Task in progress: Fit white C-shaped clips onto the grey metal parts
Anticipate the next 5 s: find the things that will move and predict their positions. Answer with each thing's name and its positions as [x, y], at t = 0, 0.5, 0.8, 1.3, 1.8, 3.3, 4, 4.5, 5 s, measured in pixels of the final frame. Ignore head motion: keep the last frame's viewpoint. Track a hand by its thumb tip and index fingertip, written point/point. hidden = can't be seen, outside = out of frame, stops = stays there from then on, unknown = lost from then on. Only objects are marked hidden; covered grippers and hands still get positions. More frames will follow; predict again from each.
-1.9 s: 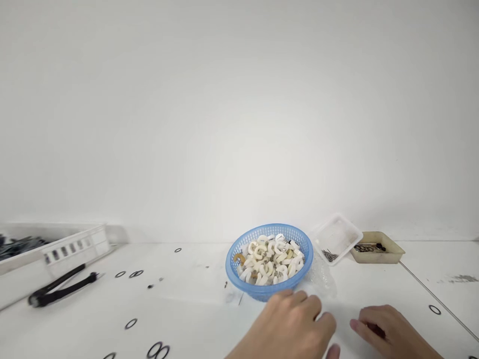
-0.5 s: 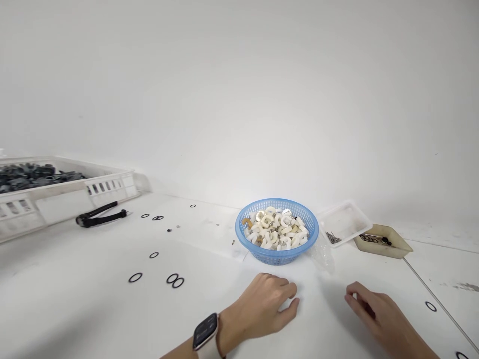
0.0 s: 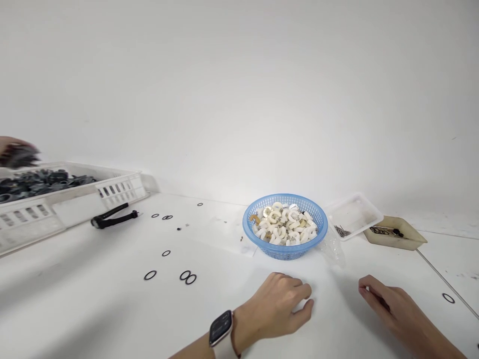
grey metal carburetor body: hidden hidden [191, 241] [191, 241] [207, 242] outside outside outside outside
left hand: [306, 301]/[296, 309] [306, 302]/[297, 311] [308, 302]/[297, 309] [246, 246]/[240, 247] [211, 242]/[214, 229] outside/[358, 352] [336, 353]/[351, 326] [353, 319]/[350, 289] [330, 288]/[328, 291]
right hand: [361, 288]/[365, 302] [361, 294]/[365, 304] [360, 297]/[365, 307] [364, 293]/[369, 305] [362, 291]/[368, 305] outside outside/[332, 348] outside/[338, 336] [339, 341]/[329, 306]

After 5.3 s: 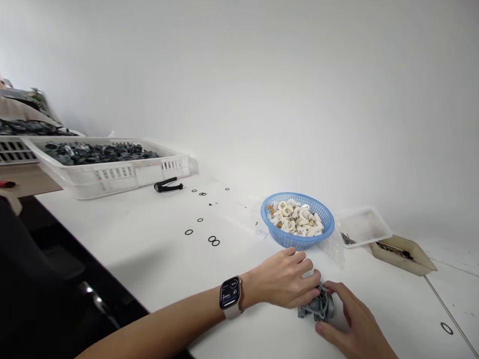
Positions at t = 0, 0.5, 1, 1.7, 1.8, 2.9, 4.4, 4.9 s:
grey metal carburetor body: [317, 303] [308, 299] [303, 295] [303, 292] [304, 290] [313, 293] [307, 298] [305, 298]
white C-shaped clip: hidden hidden hidden [316, 259] [319, 271] [311, 293] [313, 303] [314, 301]
left hand: [318, 293]/[313, 277] [307, 332]/[304, 288] [308, 324]/[310, 286] [306, 327]/[308, 280] [307, 325]/[310, 281] [310, 308]/[320, 287] [323, 334]/[314, 294] [323, 330]/[312, 293]
right hand: [322, 313]/[323, 287] [351, 262]/[352, 263] [293, 222]/[287, 220] [317, 253]/[326, 264] [321, 266]/[331, 281] [353, 258]/[354, 283] [341, 236]/[345, 231] [345, 238]/[348, 234]

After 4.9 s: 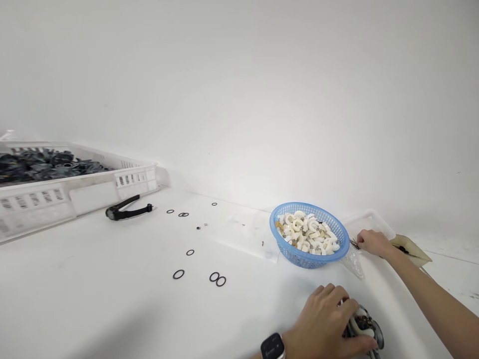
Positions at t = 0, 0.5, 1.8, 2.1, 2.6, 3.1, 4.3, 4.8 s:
grey metal carburetor body: [363, 329] [363, 327] [369, 325] [369, 325] [370, 323] [366, 324] [364, 325] [397, 277]
white C-shaped clip: [359, 324] [359, 321] [361, 316] [361, 317] [362, 316] [360, 317] [359, 319] [399, 272]
small metal pin: hidden [371, 282] [369, 304] hidden hidden hidden hidden hidden
left hand: [381, 357]/[354, 315] [370, 340]/[359, 314] [362, 323]/[368, 306] [365, 322]/[365, 309] [367, 322]/[365, 309] [366, 324]/[365, 310] [347, 295]/[344, 279] [344, 300]/[340, 291]
right hand: [355, 243]/[356, 238] [372, 273]/[376, 286] [368, 295]/[373, 310] [365, 297]/[365, 307] [375, 301]/[367, 315] [380, 326]/[370, 320] [373, 356]/[356, 313] [396, 285]/[390, 269]

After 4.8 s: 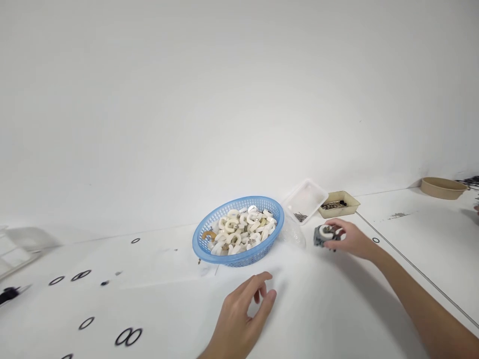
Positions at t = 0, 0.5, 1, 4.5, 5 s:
grey metal carburetor body: [328, 236] [382, 218] hidden hidden hidden
white C-shaped clip: [329, 231] [384, 214] hidden hidden hidden
left hand: [269, 291]/[271, 281] [268, 300]/[251, 317] [272, 301]/[252, 319] [230, 298]/[236, 318] [259, 302]/[250, 316]
right hand: [326, 245]/[323, 231] [375, 215]/[386, 214] unknown

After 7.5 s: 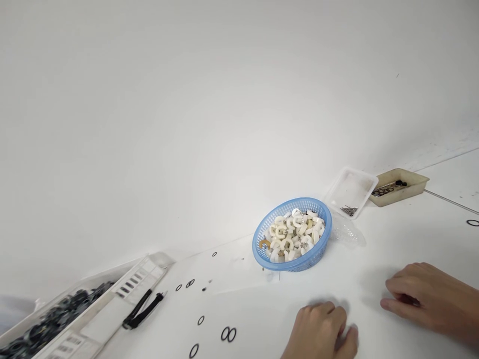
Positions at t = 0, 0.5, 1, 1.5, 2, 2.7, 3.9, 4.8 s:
white C-shaped clip: hidden hidden hidden hidden [284, 247] [285, 241] [355, 241] [317, 230]
left hand: [345, 333]/[336, 337] [345, 306]/[321, 323] [274, 258]/[274, 275] [273, 247]/[284, 245] [278, 251]/[290, 251] [286, 237]/[293, 244] [350, 264]/[353, 236] [320, 236]/[310, 233]
right hand: [380, 299]/[414, 304] [381, 294]/[416, 298] [381, 291]/[415, 297] [385, 286]/[418, 291] [383, 279]/[417, 286] [382, 276]/[408, 287] [363, 269]/[347, 242] [354, 242]/[330, 209]

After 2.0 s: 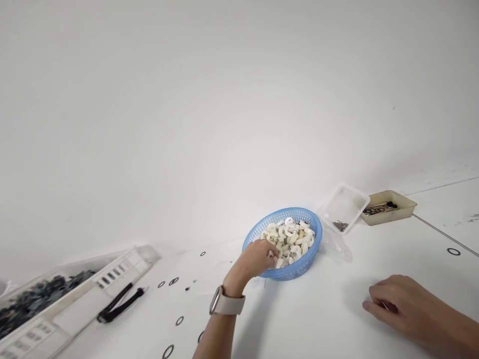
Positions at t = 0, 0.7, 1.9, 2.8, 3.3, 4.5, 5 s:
white C-shaped clip: [272, 255] [274, 250] [336, 258] [305, 243] hidden hidden hidden
left hand: [266, 259]/[278, 260] [275, 246]/[280, 254] [329, 279]/[334, 253] [307, 249]/[298, 245] [330, 288]/[333, 245] outside/[387, 349] outside
right hand: [363, 298]/[392, 308] [361, 295]/[385, 308] [340, 285]/[330, 258] [336, 258]/[319, 224] [313, 266]/[298, 224] [329, 350]/[325, 358] outside/[315, 339]

